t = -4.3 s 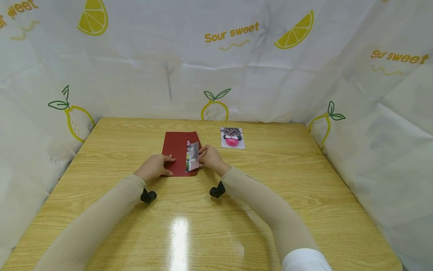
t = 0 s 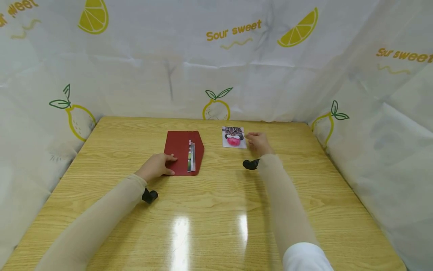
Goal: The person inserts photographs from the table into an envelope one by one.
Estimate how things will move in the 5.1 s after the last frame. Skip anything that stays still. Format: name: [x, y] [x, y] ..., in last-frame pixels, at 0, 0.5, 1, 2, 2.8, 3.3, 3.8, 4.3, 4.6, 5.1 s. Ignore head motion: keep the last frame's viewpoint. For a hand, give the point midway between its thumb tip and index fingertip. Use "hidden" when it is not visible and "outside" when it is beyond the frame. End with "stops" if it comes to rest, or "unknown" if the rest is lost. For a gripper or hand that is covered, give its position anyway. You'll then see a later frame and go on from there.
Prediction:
photograph of cat with pink bubble: [234, 137] [234, 137] [234, 137] [236, 132] [213, 144] [208, 148] [207, 148] [207, 148] [207, 148] [206, 145]
right hand: [252, 135] [248, 141] [247, 143] [253, 134] [228, 143] [222, 147] [221, 147] [221, 146] stops

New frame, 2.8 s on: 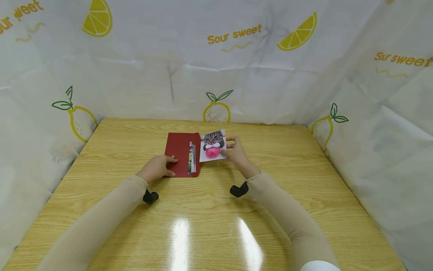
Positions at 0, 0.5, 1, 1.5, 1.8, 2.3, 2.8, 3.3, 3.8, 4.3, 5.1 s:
photograph of cat with pink bubble: [213, 145] [208, 149] [208, 150] [208, 149] [207, 150] [206, 146] [204, 149] [203, 152] [202, 154] [198, 156] [197, 156]
right hand: [228, 145] [223, 149] [221, 148] [221, 147] [221, 148] [220, 145] [217, 148] [217, 151] [215, 153] [209, 154] [208, 153]

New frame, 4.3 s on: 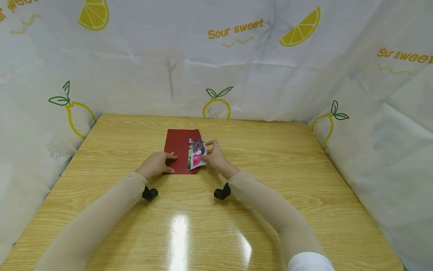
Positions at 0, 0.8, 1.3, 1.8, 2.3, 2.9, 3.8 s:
right hand: [208, 151] [208, 150] [205, 150] [203, 153] [204, 154] [199, 155] [198, 156]

